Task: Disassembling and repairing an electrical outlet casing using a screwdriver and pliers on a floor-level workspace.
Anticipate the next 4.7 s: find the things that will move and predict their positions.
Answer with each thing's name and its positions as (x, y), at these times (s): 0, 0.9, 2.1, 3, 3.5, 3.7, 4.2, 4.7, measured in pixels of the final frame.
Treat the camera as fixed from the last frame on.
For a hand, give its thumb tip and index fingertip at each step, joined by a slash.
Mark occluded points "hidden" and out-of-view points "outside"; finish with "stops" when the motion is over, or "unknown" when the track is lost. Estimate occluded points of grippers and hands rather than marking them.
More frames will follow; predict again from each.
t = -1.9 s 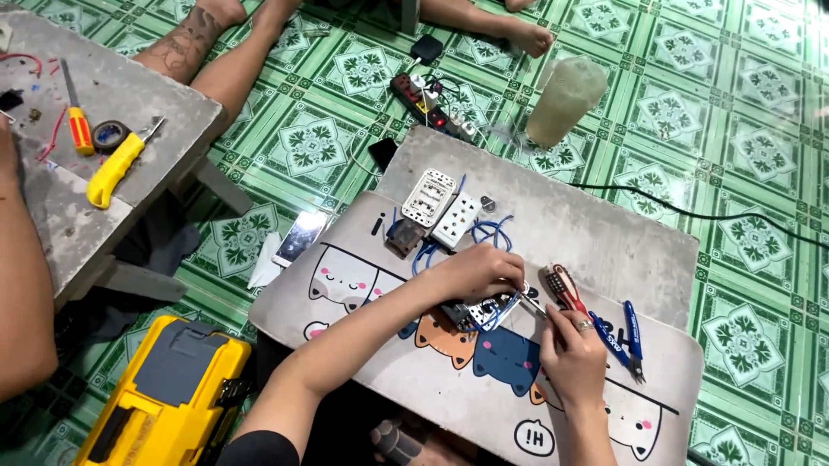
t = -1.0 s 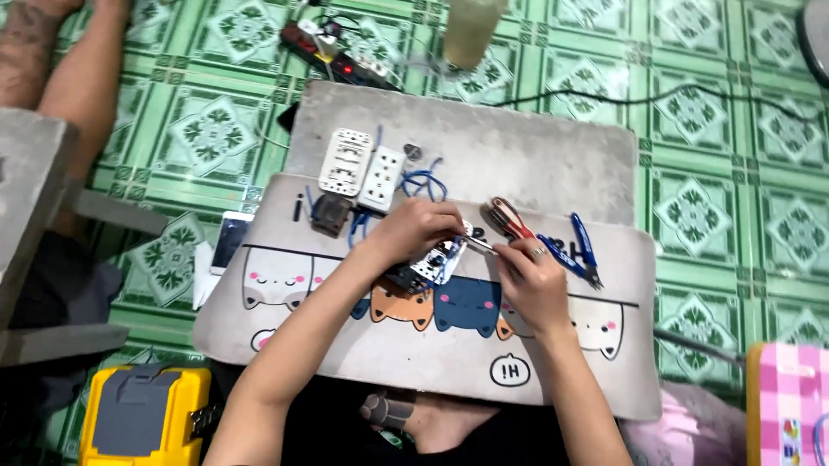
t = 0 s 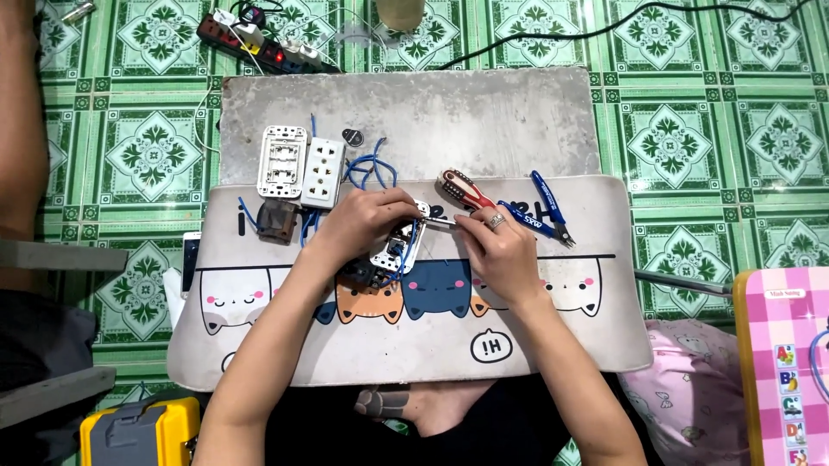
right hand: (461, 223)/(459, 222) (458, 223)/(458, 226) (454, 225)/(453, 226) (452, 223)/(452, 225) (445, 218)/(445, 222) (448, 226)/(448, 221) (442, 229)/(442, 226) (440, 225)/(442, 227)

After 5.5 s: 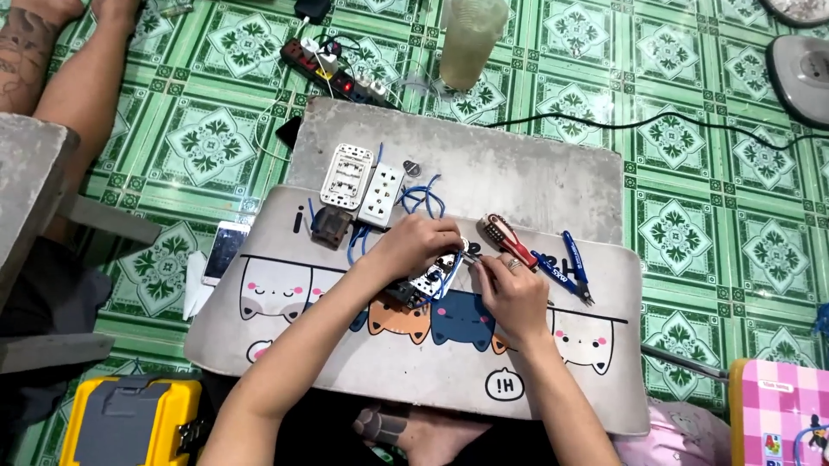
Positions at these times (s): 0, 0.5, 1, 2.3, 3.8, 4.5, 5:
slim silver screwdriver: (477, 260) (500, 146) (509, 248) (484, 264) (475, 263) (479, 265) (502, 281)
left hand: (458, 247)/(455, 251) (458, 247)/(457, 249) (458, 246)/(457, 248) (464, 242)/(465, 249) (459, 246)/(461, 253) (460, 250)/(461, 255) (441, 231)/(457, 233)
right hand: (479, 262)/(482, 263) (495, 152)/(501, 141) (506, 255)/(503, 246) (496, 263)/(491, 264) (476, 264)/(469, 270) (475, 263)/(475, 267) (502, 289)/(499, 277)

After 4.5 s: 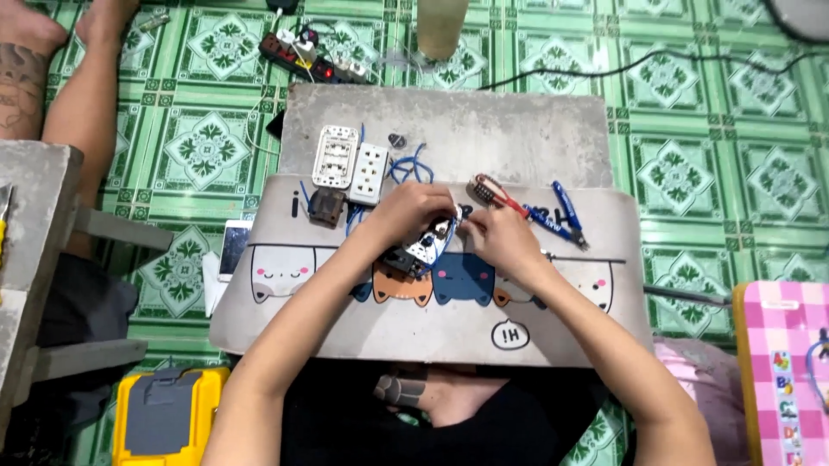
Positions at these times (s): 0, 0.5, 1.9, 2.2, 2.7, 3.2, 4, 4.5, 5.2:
slim silver screwdriver: (471, 227) (492, 241) (533, 248) stops
curved blue wire piece: (413, 164) (413, 164) (439, 178) (442, 180) (440, 177) (434, 180) (434, 180) (439, 184) (445, 181)
short blue wire piece: (416, 154) (416, 154) (434, 174) (437, 173) (440, 163) (420, 157) stops
left hand: (451, 213)/(452, 219) (429, 196)/(443, 196) (414, 169)/(416, 165) (427, 177)/(425, 172) (425, 158)/(422, 155) (398, 175)/(393, 167) (397, 179)/(389, 173) (415, 193)/(408, 188) (438, 200)/(435, 202)
right hand: (466, 224)/(468, 229) (495, 246)/(492, 235) (505, 196)/(507, 214) (504, 194)/(506, 211) (501, 195)/(503, 211) (500, 199)/(501, 214) (497, 201)/(500, 218) (456, 232)/(439, 214) (480, 214)/(462, 197)

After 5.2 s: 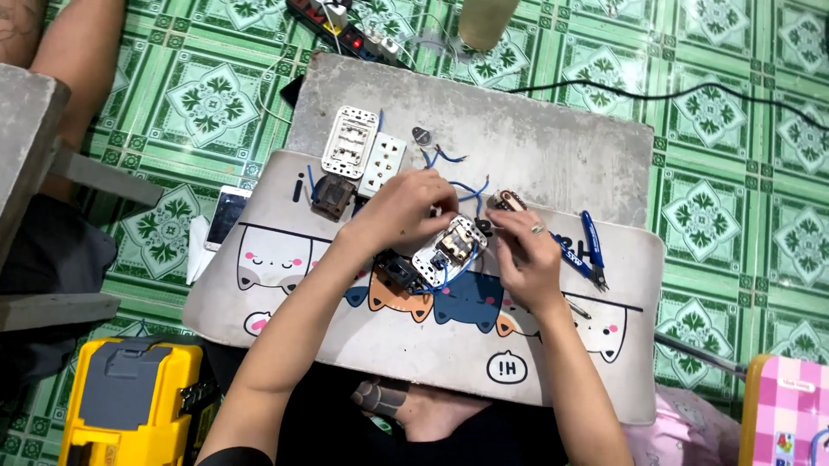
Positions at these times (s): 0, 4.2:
left hand: (456, 213)/(451, 214) (490, 219)/(506, 203)
right hand: (499, 237)/(483, 217) (495, 232)/(499, 233)

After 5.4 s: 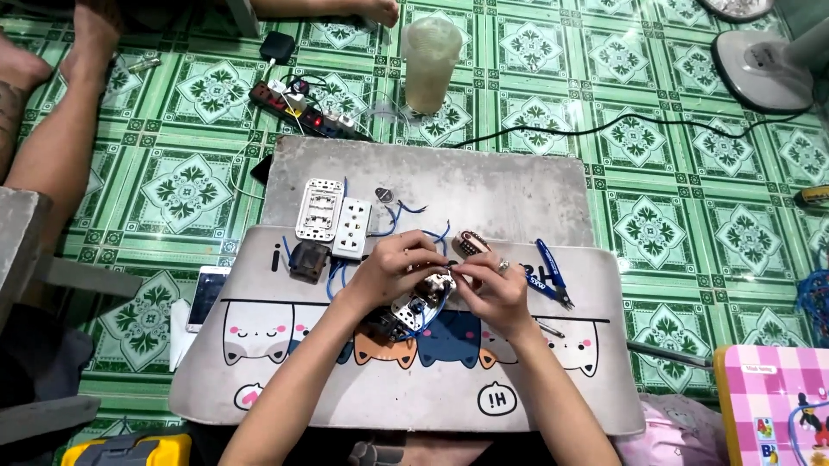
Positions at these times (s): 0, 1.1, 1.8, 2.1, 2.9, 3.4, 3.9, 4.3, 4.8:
left hand: (449, 264)/(446, 263) (446, 262)/(442, 265) (447, 266)/(445, 266) (444, 267)/(442, 268) (444, 266)/(442, 260) (442, 259)/(445, 241) (445, 270)/(444, 245) (442, 269)/(442, 251) (449, 263)/(449, 256)

